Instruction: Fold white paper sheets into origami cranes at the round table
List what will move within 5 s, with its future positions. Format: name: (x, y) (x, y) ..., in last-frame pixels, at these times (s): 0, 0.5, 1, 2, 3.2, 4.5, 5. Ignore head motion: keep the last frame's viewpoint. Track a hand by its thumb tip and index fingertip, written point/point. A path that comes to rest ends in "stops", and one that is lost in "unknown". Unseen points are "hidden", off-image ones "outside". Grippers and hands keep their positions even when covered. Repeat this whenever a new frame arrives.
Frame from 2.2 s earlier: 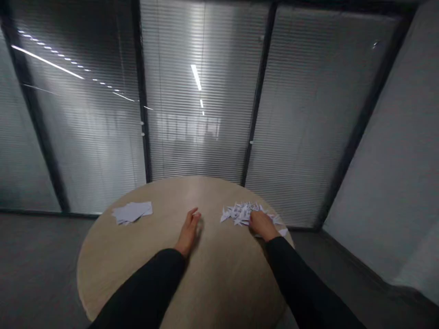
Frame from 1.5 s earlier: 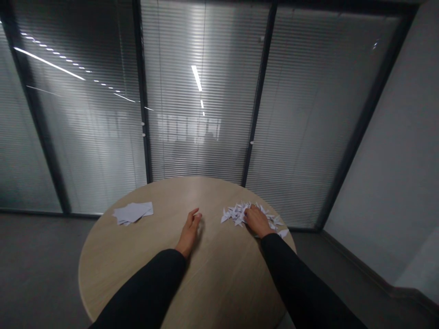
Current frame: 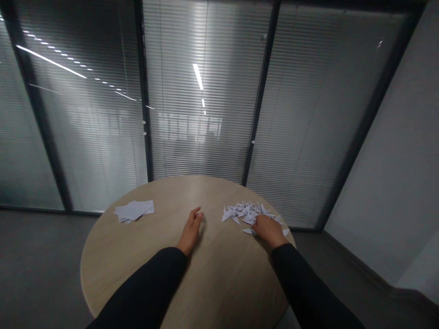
white origami crane: (235, 218) (235, 218) (236, 216) (283, 246) stops
white origami crane: (227, 215) (227, 215) (227, 215) (227, 215) (225, 217) (262, 236) (260, 237)
right hand: (257, 224)/(258, 225) (246, 216)/(247, 213) (239, 213)/(238, 214) (290, 241)/(287, 244) (229, 222)/(226, 223) (265, 234)/(267, 241) (270, 221)/(267, 223)

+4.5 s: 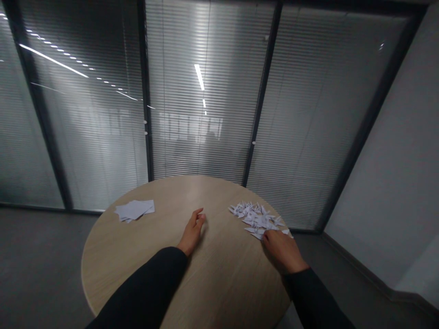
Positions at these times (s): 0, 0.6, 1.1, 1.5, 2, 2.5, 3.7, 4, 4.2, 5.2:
left hand: (203, 215)/(203, 210) (203, 215)/(203, 210) (189, 212)/(189, 206) unknown
right hand: (265, 235)/(267, 242) (269, 222)/(267, 224) (199, 225)/(199, 226) (214, 219)/(215, 217) (205, 224)/(207, 221) (201, 226)/(201, 216) (200, 226)/(202, 216) unknown

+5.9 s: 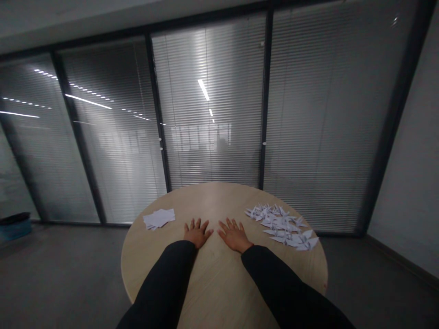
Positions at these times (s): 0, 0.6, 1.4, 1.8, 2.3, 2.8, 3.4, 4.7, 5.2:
white printed paper sheet: hidden hidden hidden hidden (163, 217) (163, 216) (162, 216) (208, 212) (216, 214)

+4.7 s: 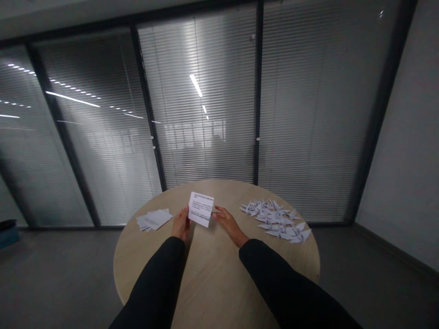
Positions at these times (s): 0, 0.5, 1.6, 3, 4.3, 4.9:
white printed paper sheet: (201, 209) (209, 211) (210, 217) (212, 216) (207, 219) (206, 218)
left hand: (190, 205)/(192, 208) (196, 209)/(199, 211) (196, 207)/(208, 207) (208, 231)/(211, 212) (208, 221)/(209, 213) (209, 221)/(208, 214)
right hand: (214, 214)/(213, 206) (223, 207)/(214, 208) (217, 215)/(216, 212) (221, 213)/(218, 212) (213, 220)/(212, 222) (211, 224)/(211, 217)

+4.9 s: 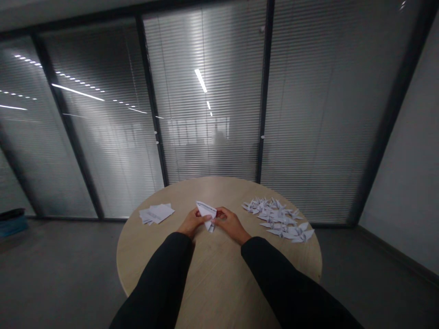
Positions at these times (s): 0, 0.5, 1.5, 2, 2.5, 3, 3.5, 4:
left hand: (211, 217)/(210, 211) (213, 217)/(209, 213) (213, 216)/(209, 212) (213, 216)/(209, 212) (213, 216)/(210, 212) (213, 215)/(210, 212) (205, 207)/(205, 206) (201, 203)/(204, 204)

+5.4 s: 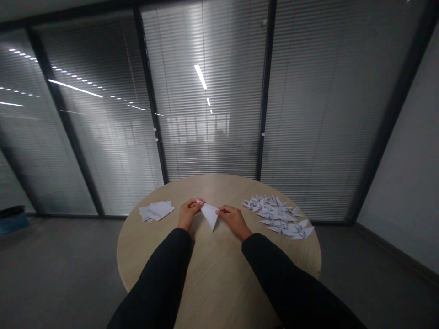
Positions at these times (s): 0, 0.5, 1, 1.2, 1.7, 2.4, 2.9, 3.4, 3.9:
left hand: (204, 203)/(203, 201) (204, 203)/(202, 201) (200, 201)/(196, 196) (199, 201)/(195, 195) (216, 211)/(213, 204) (199, 200)/(201, 201) (209, 204)/(211, 205) (211, 206)/(212, 209) (212, 207)/(213, 209)

